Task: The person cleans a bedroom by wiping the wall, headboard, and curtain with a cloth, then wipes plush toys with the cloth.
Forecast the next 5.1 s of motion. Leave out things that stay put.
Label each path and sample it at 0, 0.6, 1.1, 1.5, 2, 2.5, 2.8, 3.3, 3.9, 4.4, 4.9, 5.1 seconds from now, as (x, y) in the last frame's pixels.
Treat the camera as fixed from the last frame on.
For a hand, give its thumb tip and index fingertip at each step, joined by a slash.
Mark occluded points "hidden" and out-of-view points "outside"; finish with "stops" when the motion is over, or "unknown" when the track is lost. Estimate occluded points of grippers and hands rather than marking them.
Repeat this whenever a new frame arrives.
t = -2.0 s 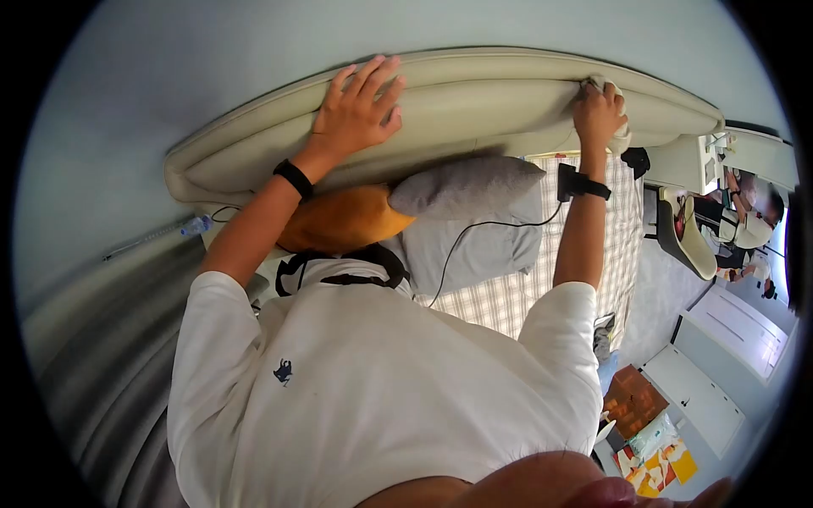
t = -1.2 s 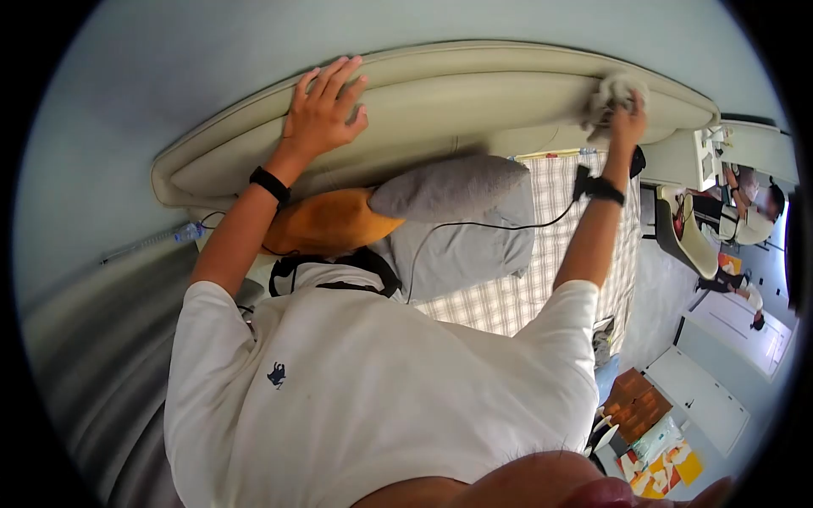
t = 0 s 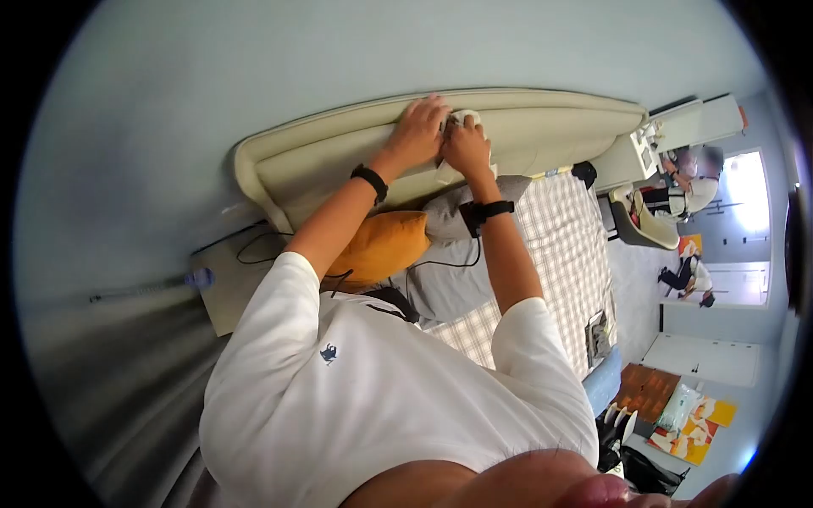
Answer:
beige cleaning cloth: (465, 130) (316, 218) (448, 170) (427, 138) (272, 249) (294, 330) (279, 347) (251, 318) (255, 286) (273, 227) (256, 190) (258, 188)
left hand: (440, 130)/(450, 108) (262, 175)/(258, 157) (266, 148)/(260, 146) (263, 149)/(256, 152) (262, 152)/(255, 151) (249, 271)/(248, 239) (253, 300)/(253, 282) (218, 293)/(231, 289) (228, 274)/(250, 271) (221, 217)/(229, 210) (265, 189)/(228, 147) (267, 184)/(233, 152)
right hand: (445, 138)/(450, 135) (335, 205)/(329, 181) (480, 156)/(465, 144) (423, 121)/(440, 117) (283, 235)/(271, 211) (318, 310)/(284, 284) (251, 353)/(251, 332) (276, 309)/(277, 293) (288, 284)/(293, 268) (318, 224)/(326, 208) (270, 182)/(266, 164) (271, 185)/(267, 171)

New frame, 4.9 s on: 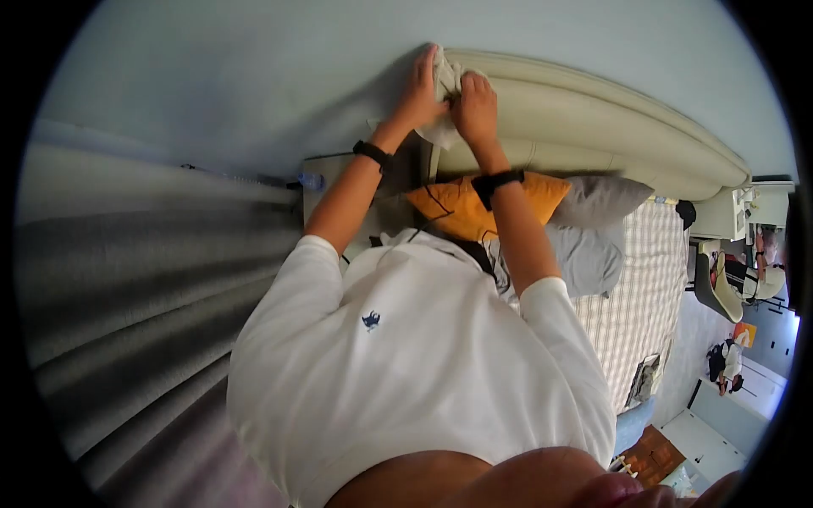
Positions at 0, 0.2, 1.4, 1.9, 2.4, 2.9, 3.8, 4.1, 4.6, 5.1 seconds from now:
beige cleaning cloth: (445, 95) (450, 93) (436, 84) (420, 149) (408, 190) (422, 121) (561, 106) (528, 97) (643, 137) (527, 141)
left hand: (452, 99)/(433, 47) (455, 95)/(440, 51) (434, 107)/(432, 73) (426, 159)/(428, 132) (405, 182)/(409, 157) (413, 158)/(429, 137) (486, 74)/(482, 67) (487, 89)/(476, 77) (483, 87)/(504, 71) (490, 87)/(510, 81)
right hand: (461, 93)/(464, 76) (465, 95)/(466, 81) (433, 113)/(447, 94) (413, 177)/(425, 162) (383, 210)/(390, 223) (401, 134)/(417, 116) (539, 102)/(554, 111) (508, 98)/(525, 92) (634, 126)/(642, 124) (525, 134)/(534, 122)

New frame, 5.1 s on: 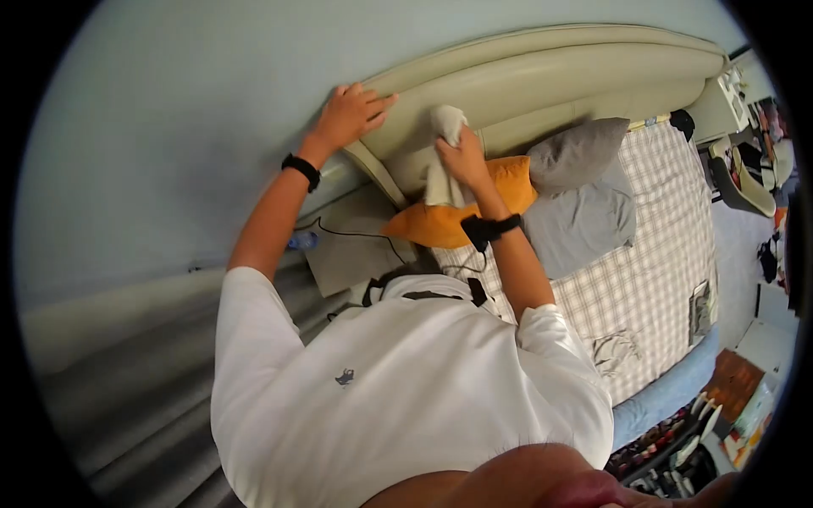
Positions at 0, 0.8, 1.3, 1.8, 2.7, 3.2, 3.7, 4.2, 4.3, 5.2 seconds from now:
beige cleaning cloth: (446, 146) (414, 136) (558, 49) (452, 69) (396, 108) (371, 98) (354, 162) (410, 83) (403, 84) (404, 91)
left hand: (383, 114)/(399, 97) (384, 109)/(393, 95) (383, 106)/(386, 97) (379, 104)/(380, 101) (168, 377)/(175, 370) (147, 340)/(146, 337) (297, 201)/(292, 186) (331, 153)/(314, 127) (337, 150)/(316, 124) (334, 122)/(326, 151)
right hand: (439, 141)/(447, 122) (408, 129)/(424, 125) (544, 53)/(555, 42) (436, 80)/(435, 60) (387, 98)/(392, 83) (365, 104)/(368, 83) (350, 151)/(354, 127) (404, 82)/(410, 64) (397, 81)/(400, 62) (396, 85)/(398, 67)

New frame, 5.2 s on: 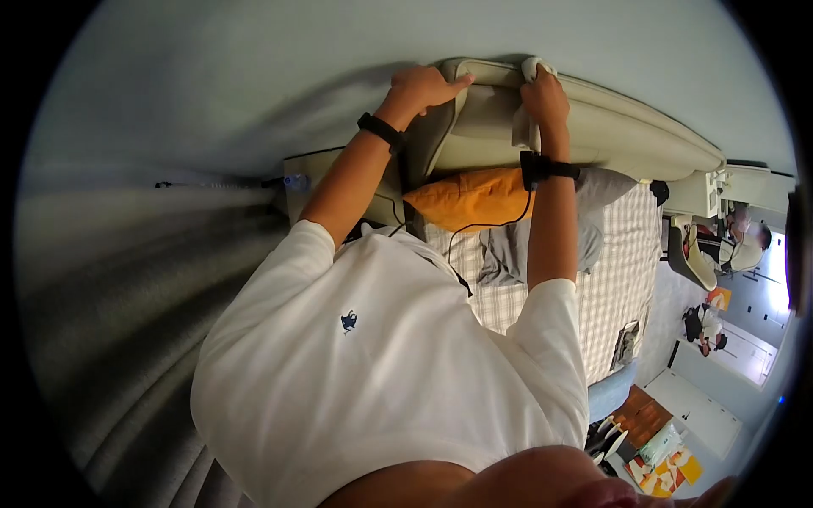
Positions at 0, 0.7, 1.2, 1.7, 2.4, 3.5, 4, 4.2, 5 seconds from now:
beige cleaning cloth: (531, 91) (529, 79) (584, 116) (587, 116) (657, 140) (488, 152) (505, 205) (513, 212) (481, 165)
left hand: (472, 84)/(432, 102) (473, 93)/(445, 103) (475, 89)/(441, 98) (501, 90)/(511, 77) (504, 82)/(521, 83) (494, 114)/(518, 111) (500, 232)/(510, 183) (512, 212)/(514, 187) (485, 147)/(477, 154)
right hand: (531, 84)/(535, 69) (510, 71)/(510, 61) (564, 114)/(571, 99) (573, 133)/(583, 113) (651, 136)/(653, 139) (498, 147)/(500, 133) (517, 195)/(530, 183) (534, 203)/(540, 190) (502, 209)/(507, 194)

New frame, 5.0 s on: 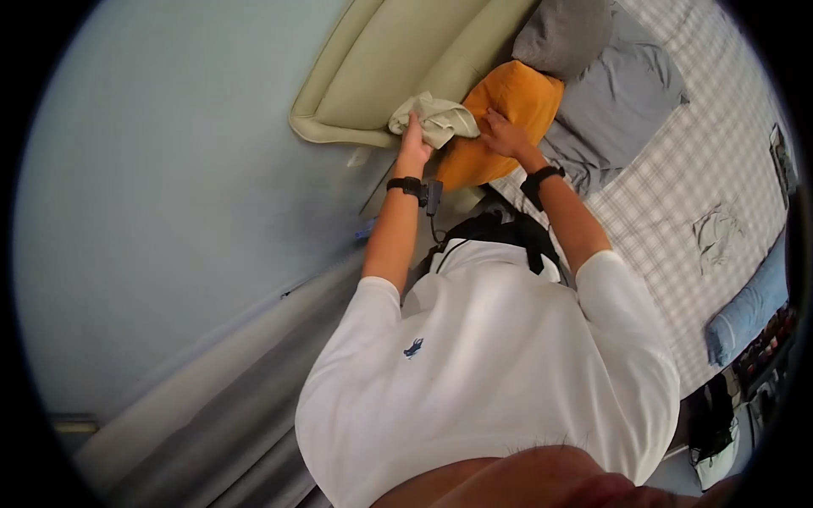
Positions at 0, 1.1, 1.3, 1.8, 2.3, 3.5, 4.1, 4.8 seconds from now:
beige cleaning cloth: (432, 119) (505, 45) (528, 4) (525, 19) (466, 93) (476, 145) (447, 122) (368, 147)
left hand: (410, 109)/(425, 112) (403, 26)/(396, 1) (396, 27)/(386, 1) (396, 28)/(386, 4) (400, 33)/(391, 8) (427, 45)/(414, 21) (456, 135)/(450, 122) (387, 161)/(379, 163)
right hand: (483, 137)/(480, 116) (485, 29)/(490, 21) outside (514, 19)/(517, 14) (470, 87)/(451, 79) (481, 132)/(476, 123) (461, 120)/(450, 99) (380, 162)/(368, 147)

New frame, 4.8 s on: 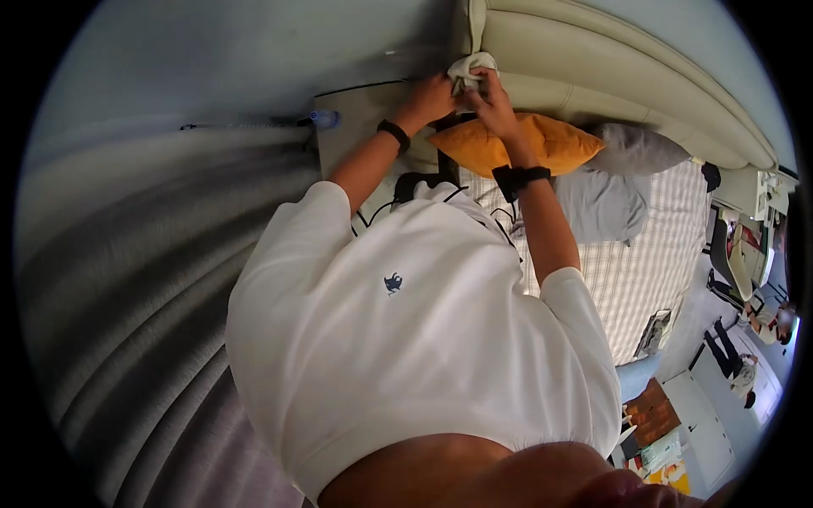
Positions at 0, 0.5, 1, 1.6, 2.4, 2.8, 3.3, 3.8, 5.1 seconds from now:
beige cleaning cloth: (471, 71) (456, 75) (477, 19) (465, 73) (420, 365) (342, 434) (278, 425) (299, 381) (284, 446)
gray-purple curtain: (140, 305) (140, 305) (140, 305) (140, 305) (140, 305) (140, 305) (224, 391) (217, 380) (236, 455)
left hand: (471, 97)/(455, 88) (459, 95)/(448, 80) (484, 58)/(466, 21) (459, 123)/(457, 110) (405, 347)/(411, 350) (356, 425)/(359, 426) (279, 422)/(278, 425) (291, 388)/(296, 387) (285, 453)/(286, 452)
right hand: (471, 93)/(477, 73) (458, 86)/(467, 71) (475, 38)/(500, 17) (455, 117)/(478, 89) (414, 378)/(424, 379) (313, 449)/(319, 446) (270, 398)/(264, 398) (266, 391)/(260, 389) (266, 455)/(260, 459)

